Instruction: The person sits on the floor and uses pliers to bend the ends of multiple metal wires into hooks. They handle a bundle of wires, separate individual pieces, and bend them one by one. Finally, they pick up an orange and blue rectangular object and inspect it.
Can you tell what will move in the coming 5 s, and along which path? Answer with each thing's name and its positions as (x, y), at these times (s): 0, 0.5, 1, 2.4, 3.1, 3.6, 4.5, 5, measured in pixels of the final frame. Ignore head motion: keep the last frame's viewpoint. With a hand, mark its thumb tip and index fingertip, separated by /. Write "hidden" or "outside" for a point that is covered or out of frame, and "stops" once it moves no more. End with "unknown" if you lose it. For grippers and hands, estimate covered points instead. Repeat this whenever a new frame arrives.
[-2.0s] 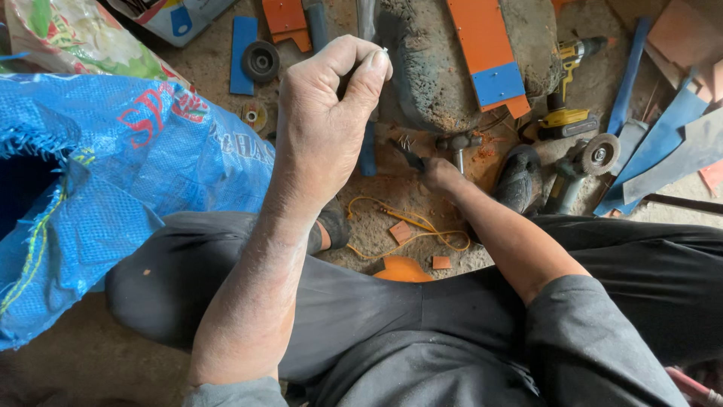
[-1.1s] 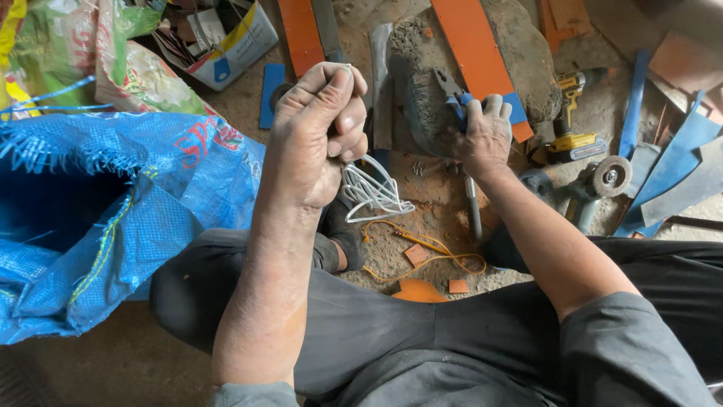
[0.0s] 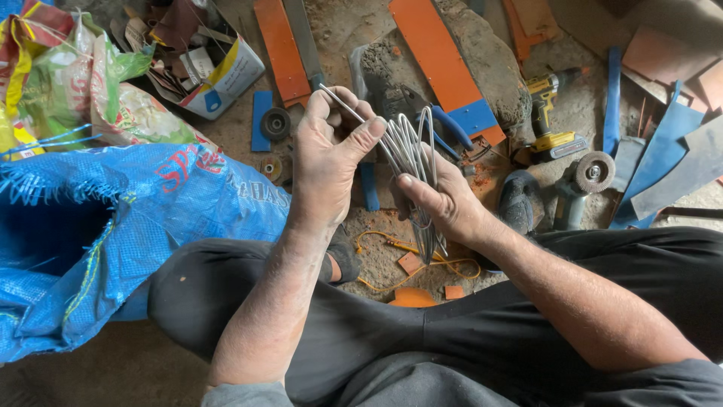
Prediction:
coil of silver wire: (413, 170) (413, 178) (422, 190) (340, 131) (336, 151) (328, 126) (341, 145) (363, 182)
left hand: (378, 121)/(360, 104) (370, 119)/(354, 106) (408, 166)/(422, 126) (284, 116)/(324, 77) (266, 96)/(310, 100) (242, 99)/(311, 64) (351, 122)/(337, 92) (332, 110)/(337, 93)
right hand: (401, 183)/(395, 165) (400, 178)/(392, 164) (429, 140)/(393, 162) (392, 190)/(409, 180) (390, 191)/(391, 180) (377, 210)/(373, 176) (384, 197)/(384, 177) (390, 171)/(387, 171)

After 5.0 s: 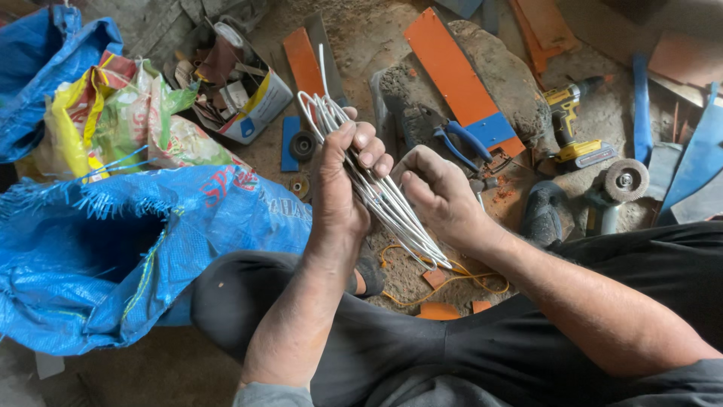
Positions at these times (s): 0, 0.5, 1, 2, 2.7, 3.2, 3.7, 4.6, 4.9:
coil of silver wire: (375, 187) (358, 162) (337, 150) (376, 174) (398, 224) (397, 203) (385, 199) (407, 136) (326, 119)
left hand: (344, 125)/(350, 112) (321, 115)/(319, 116) (306, 110)/(303, 119) (399, 188)/(395, 147) (402, 196)/(431, 163) (386, 151)/(418, 148) (352, 132)/(393, 121) (425, 174)/(416, 154) (349, 137)/(339, 125)
right hand: (401, 177)/(399, 177) (382, 205)/(368, 216) (360, 224)/(370, 224) (426, 140)/(415, 125) (432, 126)/(438, 127) (447, 108)/(453, 110) (450, 97)/(443, 95) (503, 63)/(500, 63) (497, 56)/(501, 56)

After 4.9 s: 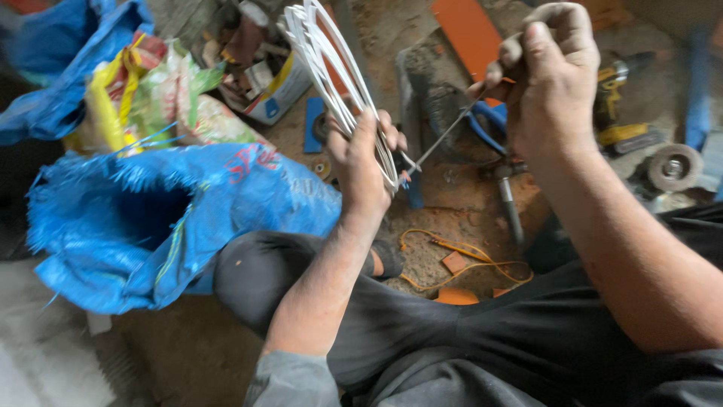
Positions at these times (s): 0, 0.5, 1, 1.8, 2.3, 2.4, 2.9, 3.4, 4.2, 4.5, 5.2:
coil of silver wire: (342, 93) (146, 103) (162, 82) (219, 110) (227, 163) (274, 206) (390, 229) (391, 236) (277, 211) (280, 200) (286, 193)
left hand: (366, 112)/(355, 99) (181, 99)/(177, 98) (190, 84)/(171, 82) (228, 103)/(230, 107) (280, 127)/(243, 119) (326, 152)/(279, 131) (375, 225)/(342, 176) (305, 122)/(310, 102) (245, 140)/(257, 140) (244, 143)/(252, 132) (266, 150)/(279, 144)
right hand: (528, 26)/(533, 26) (397, 130)/(398, 122) (380, 277)/(384, 274) (401, 266)/(407, 268) (391, 60)/(381, 80) (404, 63)/(395, 83) (376, 112)/(376, 115) (348, 172)/(344, 173) (425, 186)/(426, 183) (417, 165)/(417, 163) (410, 171)/(412, 170)

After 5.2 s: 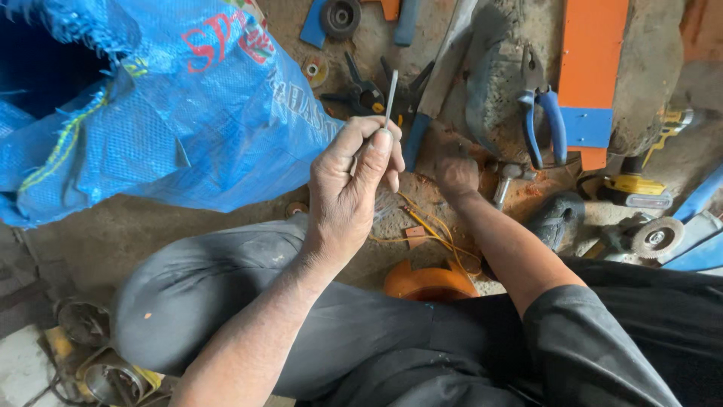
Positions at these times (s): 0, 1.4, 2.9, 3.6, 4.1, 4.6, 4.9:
coil of silver wire: (382, 207) (419, 192) hidden hidden (373, 272) (352, 284) (359, 261)
left hand: (388, 134)/(404, 129) (418, 127)/(430, 106) (402, 157)/(385, 159) (399, 149)/(384, 151) (403, 147)/(409, 156) (457, 209)/(464, 202) (454, 204)/(457, 208)
right hand: (442, 164)/(443, 162) (435, 172)/(434, 167) (642, 57)/(642, 50) (608, 34)/(615, 32) (549, 26)/(555, 19) (489, 206)/(483, 198) (485, 194)/(476, 185)

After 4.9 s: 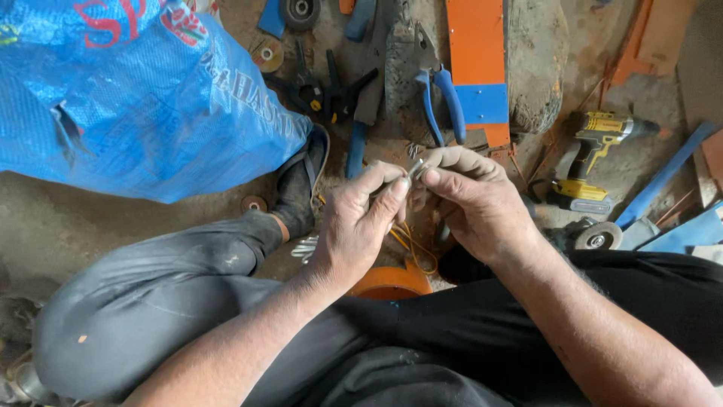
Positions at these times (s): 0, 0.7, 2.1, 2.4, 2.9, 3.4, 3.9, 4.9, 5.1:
coil of silver wire: (307, 246) (301, 238) (276, 251) (273, 251) (268, 251) (263, 252) (263, 254) (291, 231) (290, 232)
blue-handled pliers: (436, 88) (436, 88) (436, 88) (436, 88) (436, 88) (440, 75) (493, 87) (441, 163) (439, 166)
left hand: (405, 183)/(409, 189) (408, 181)/(412, 189) (374, 146)/(378, 186) (339, 130)/(346, 174) (329, 119)/(343, 160) (352, 128)/(357, 167) (364, 129)/(365, 165) (409, 148)/(394, 174) (410, 150)/(403, 175)
right hand: (436, 173)/(427, 165) (433, 169)/(426, 164) (420, 166)/(424, 164) (424, 157)/(427, 156) (408, 167)/(415, 161) (424, 108)/(435, 54) (484, 102)/(490, 61) (434, 208)/(430, 193) (432, 207)/(432, 189)

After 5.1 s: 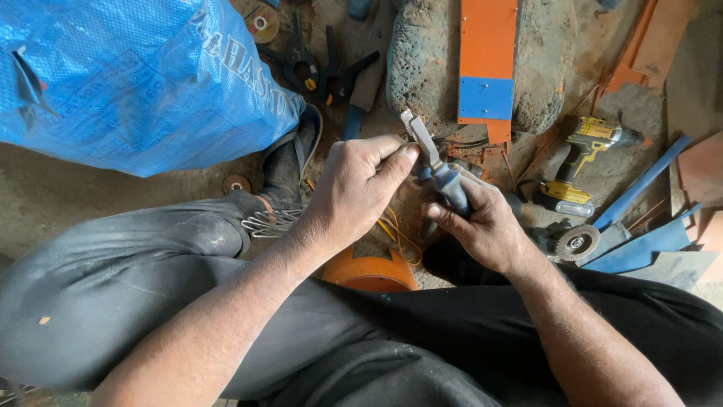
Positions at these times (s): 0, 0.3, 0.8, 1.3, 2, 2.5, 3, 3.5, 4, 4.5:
coil of silver wire: (276, 223) (272, 224) (264, 234) (281, 208) (315, 242) (336, 264) (322, 251) (305, 236) (299, 238) (294, 242)
blue-handled pliers: (438, 170) (438, 176) (450, 177) (446, 181) (506, 167) (497, 177) (641, 181) (604, 182) (550, 189) (541, 194)
left hand: (414, 150)/(403, 175) (411, 154)/(400, 175) (397, 143)/(387, 163) (406, 163)/(405, 152) (413, 175)/(411, 177) (422, 181)/(421, 177) (419, 175)/(426, 182) (429, 187)/(429, 198) (431, 187)/(428, 205) (431, 186)/(423, 210)
right hand: (425, 211)/(427, 193) (430, 210)/(435, 192) (435, 191)/(451, 179) (460, 201)/(464, 175) (440, 186)/(455, 167) (424, 193)/(432, 172) (454, 181)/(471, 153) (451, 182)/(467, 153) stops

